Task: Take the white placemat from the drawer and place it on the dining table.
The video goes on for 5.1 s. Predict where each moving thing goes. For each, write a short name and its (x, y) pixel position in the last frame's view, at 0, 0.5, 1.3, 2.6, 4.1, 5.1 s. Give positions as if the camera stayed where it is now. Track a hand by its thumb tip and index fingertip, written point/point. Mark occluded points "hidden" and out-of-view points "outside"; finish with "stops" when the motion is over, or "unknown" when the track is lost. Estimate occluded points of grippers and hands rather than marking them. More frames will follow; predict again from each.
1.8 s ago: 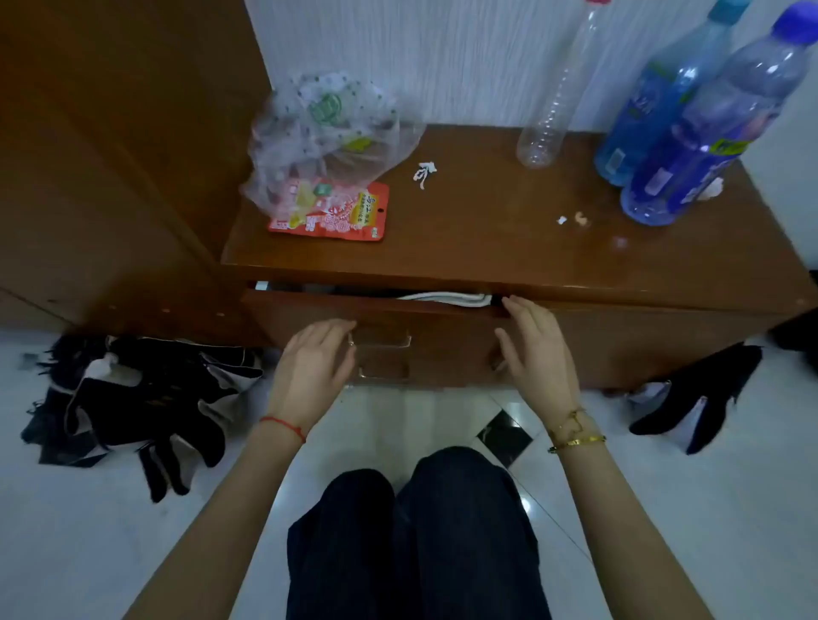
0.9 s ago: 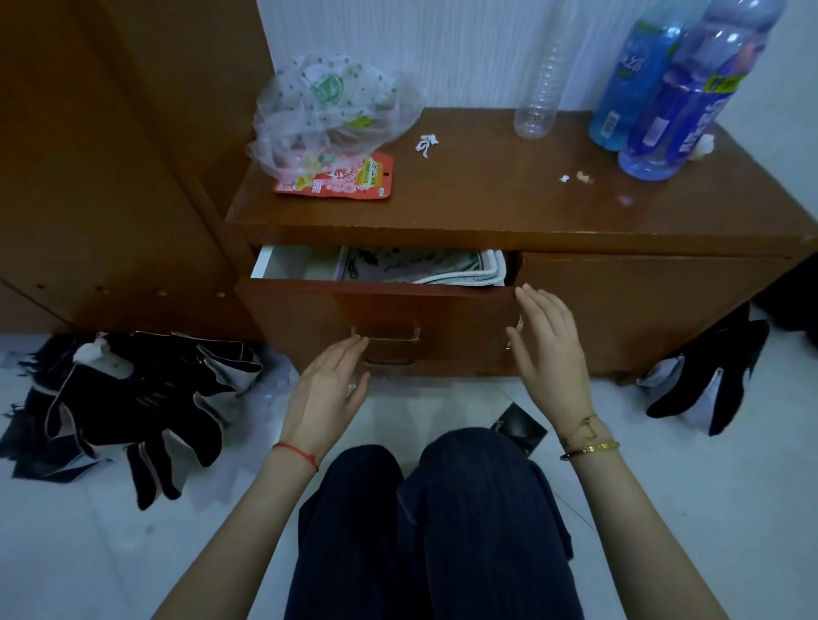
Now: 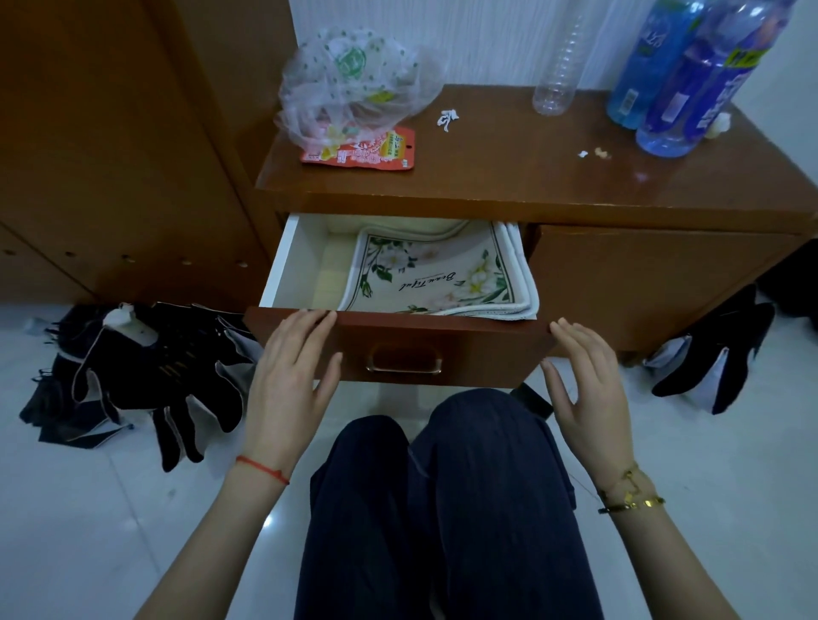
white floral placemat: (429, 274) (429, 274) (427, 292) (485, 38) hidden hidden
left hand: (335, 351)/(328, 315) (341, 272)/(336, 254) (344, 314)/(327, 326) outside unknown
right hand: (549, 362)/(556, 326) (539, 266)/(547, 245) (512, 288)/(523, 262) outside unknown

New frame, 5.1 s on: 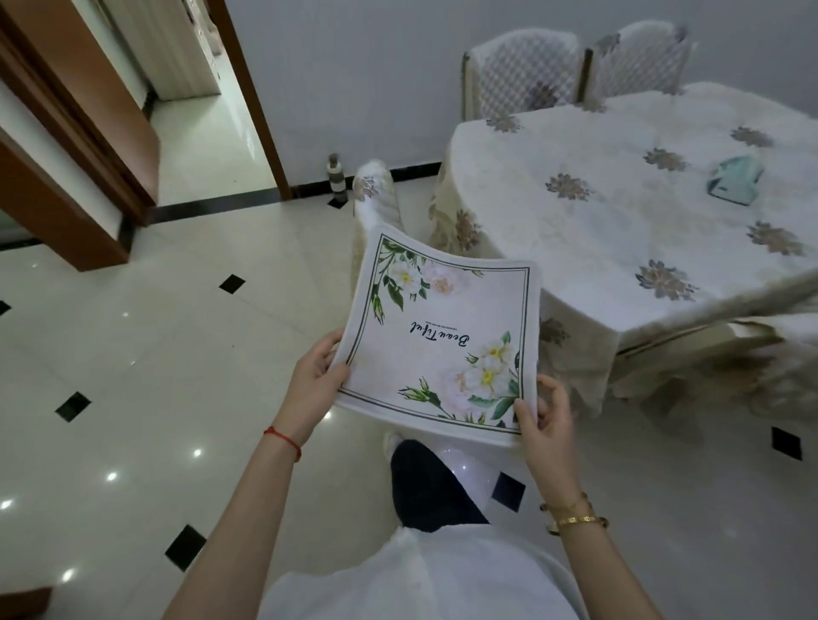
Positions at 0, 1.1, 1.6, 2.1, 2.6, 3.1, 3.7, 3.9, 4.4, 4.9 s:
white floral placemat: (441, 336) (432, 159) (489, 165) (534, 190) (533, 205) stops
left hand: (345, 371)/(361, 332) (369, 137)/(388, 122) (432, 142)/(453, 133) (484, 161)/(502, 157) (482, 173)/(496, 166) (491, 165)/(501, 158) (552, 186)/(567, 181) (547, 182)/(562, 172) (530, 185)/(547, 178) (503, 179)/(516, 171)
right hand: (519, 401)/(528, 380) (439, 196)/(451, 183) (486, 195)/(498, 190) (535, 216)/(547, 211) (531, 233)/(544, 234) (541, 232)/(558, 238) (558, 190)/(577, 192) (564, 201)/(589, 201) (549, 203)/(570, 201) (543, 219)/(568, 223)

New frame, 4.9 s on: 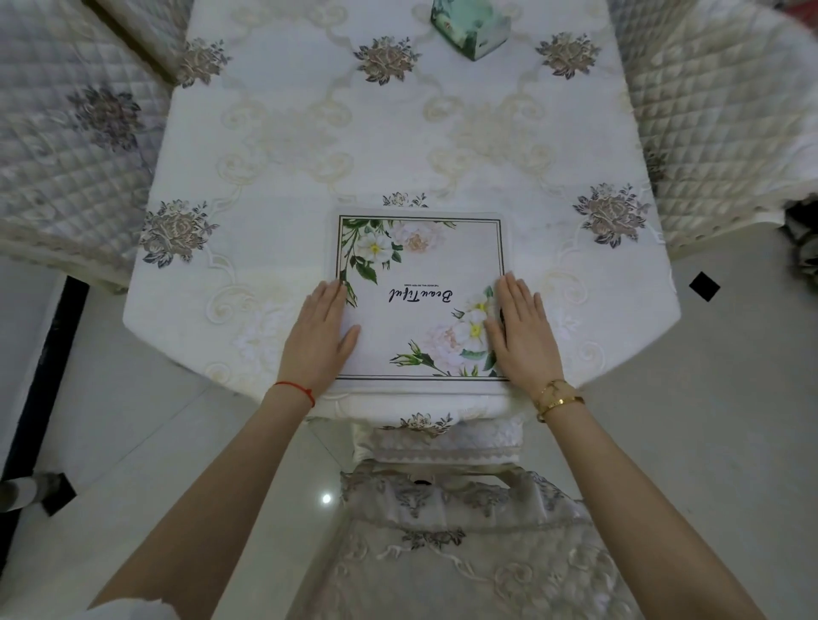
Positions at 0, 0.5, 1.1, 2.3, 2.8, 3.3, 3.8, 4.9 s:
left hand: (354, 323)/(340, 286) (367, 373)/(345, 328) (390, 324)/(376, 283) (372, 260)/(354, 225) (390, 328)/(375, 287) (391, 371)/(375, 325) (357, 388)/(341, 347) outside/(464, 576)
right hand: (490, 315)/(504, 279) (474, 370)/(492, 327) (441, 314)/(450, 274) (487, 260)/(499, 225) (451, 325)/(465, 284) (436, 365)/(449, 322) (500, 388)/(509, 351) outside

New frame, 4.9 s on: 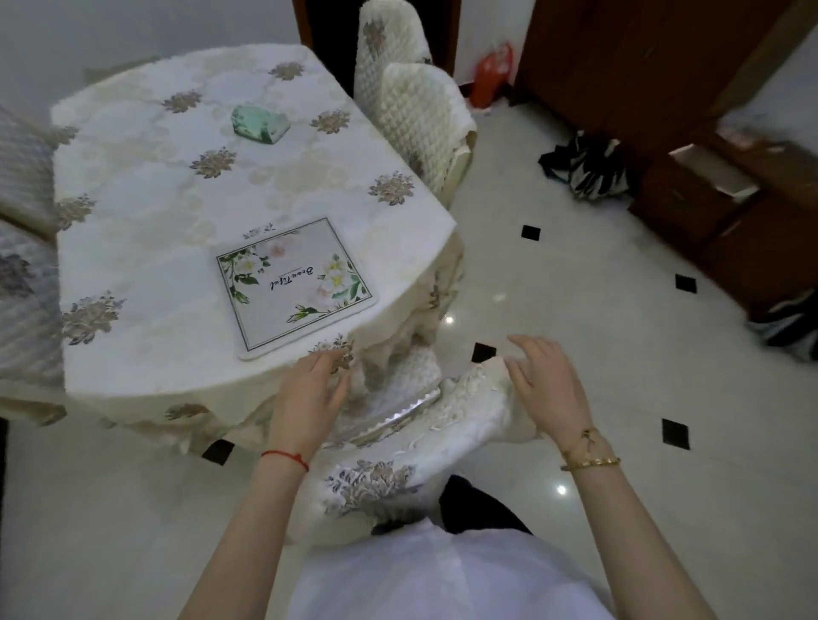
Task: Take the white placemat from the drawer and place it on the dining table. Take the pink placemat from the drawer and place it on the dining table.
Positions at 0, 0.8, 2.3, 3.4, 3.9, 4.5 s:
left hand: (348, 372)/(343, 352) (681, 344)/(678, 326) (779, 77)/(779, 73) (726, 119)/(725, 121) (687, 174)/(684, 174) (682, 179)/(676, 181)
right hand: (512, 359)/(512, 341) outside outside (781, 153)/(785, 157) (741, 191)/(748, 193) (739, 193)/(748, 194)

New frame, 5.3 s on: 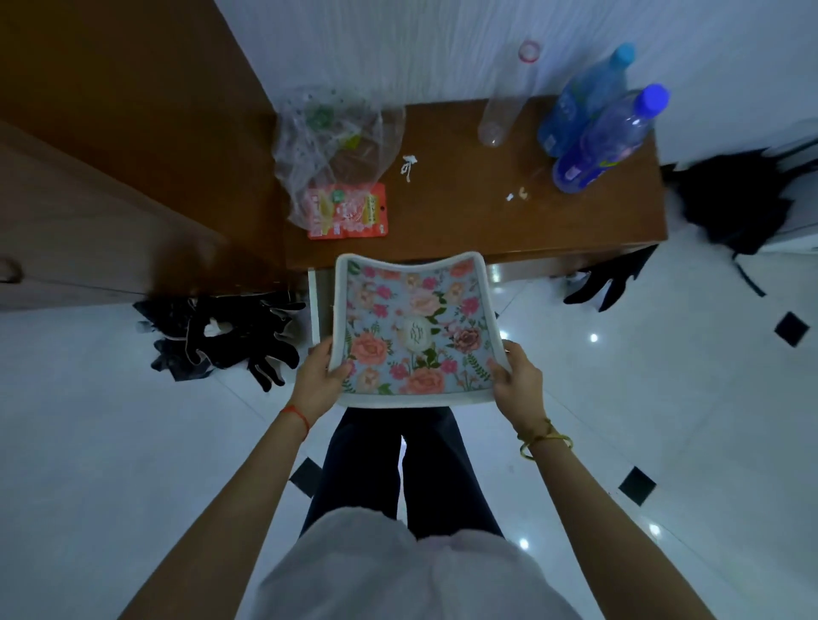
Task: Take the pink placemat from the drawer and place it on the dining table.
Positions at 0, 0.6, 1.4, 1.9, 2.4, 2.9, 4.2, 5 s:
pink floral placemat: (414, 332) (486, 298) outside outside outside outside outside outside
left hand: (350, 364)/(347, 339) (359, 334)/(364, 280) (783, 532)/outside outside outside outside outside outside
right hand: (496, 364)/(496, 348) (582, 407)/(596, 388) outside outside outside outside outside outside

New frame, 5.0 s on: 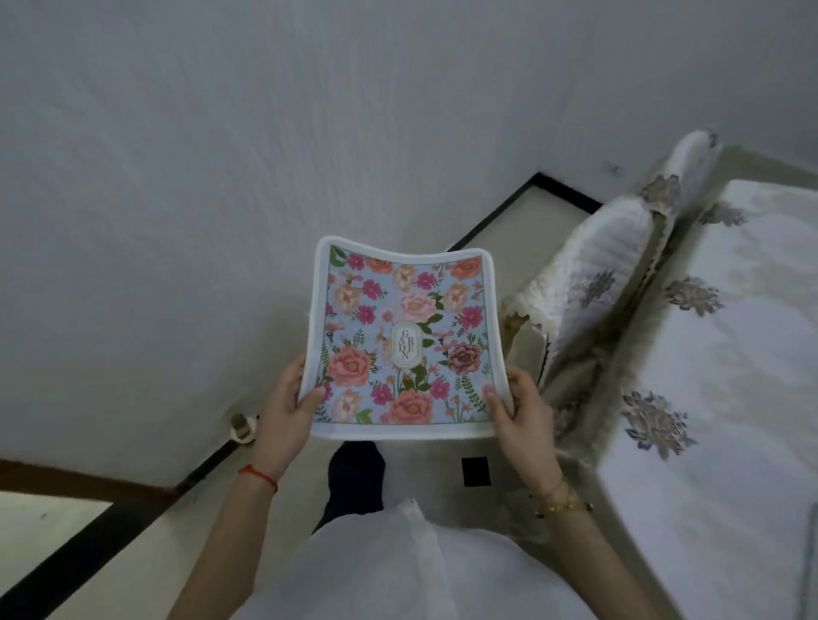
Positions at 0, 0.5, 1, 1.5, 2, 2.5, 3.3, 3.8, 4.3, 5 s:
pink floral placemat: (405, 341) (468, 190) (607, 193) (731, 276) (743, 366) (726, 385) stops
left hand: (324, 385)/(319, 353) (398, 183)/(406, 166) (549, 156)/(564, 143) (691, 215)/(717, 212) (734, 297)/(757, 304) (710, 312)/(736, 319) (787, 357)/(817, 370) (786, 372)/outside (743, 368)/(780, 378) (688, 334)/(726, 344)
right hand: (487, 388)/(495, 374) (505, 234)/(516, 227) (607, 236)/(623, 235) (706, 301)/(722, 311) (710, 373)/(719, 390) (692, 391)/(696, 403) (780, 386)/(815, 408) (780, 422)/outside (751, 390)/(786, 416) (690, 354)/(721, 381)

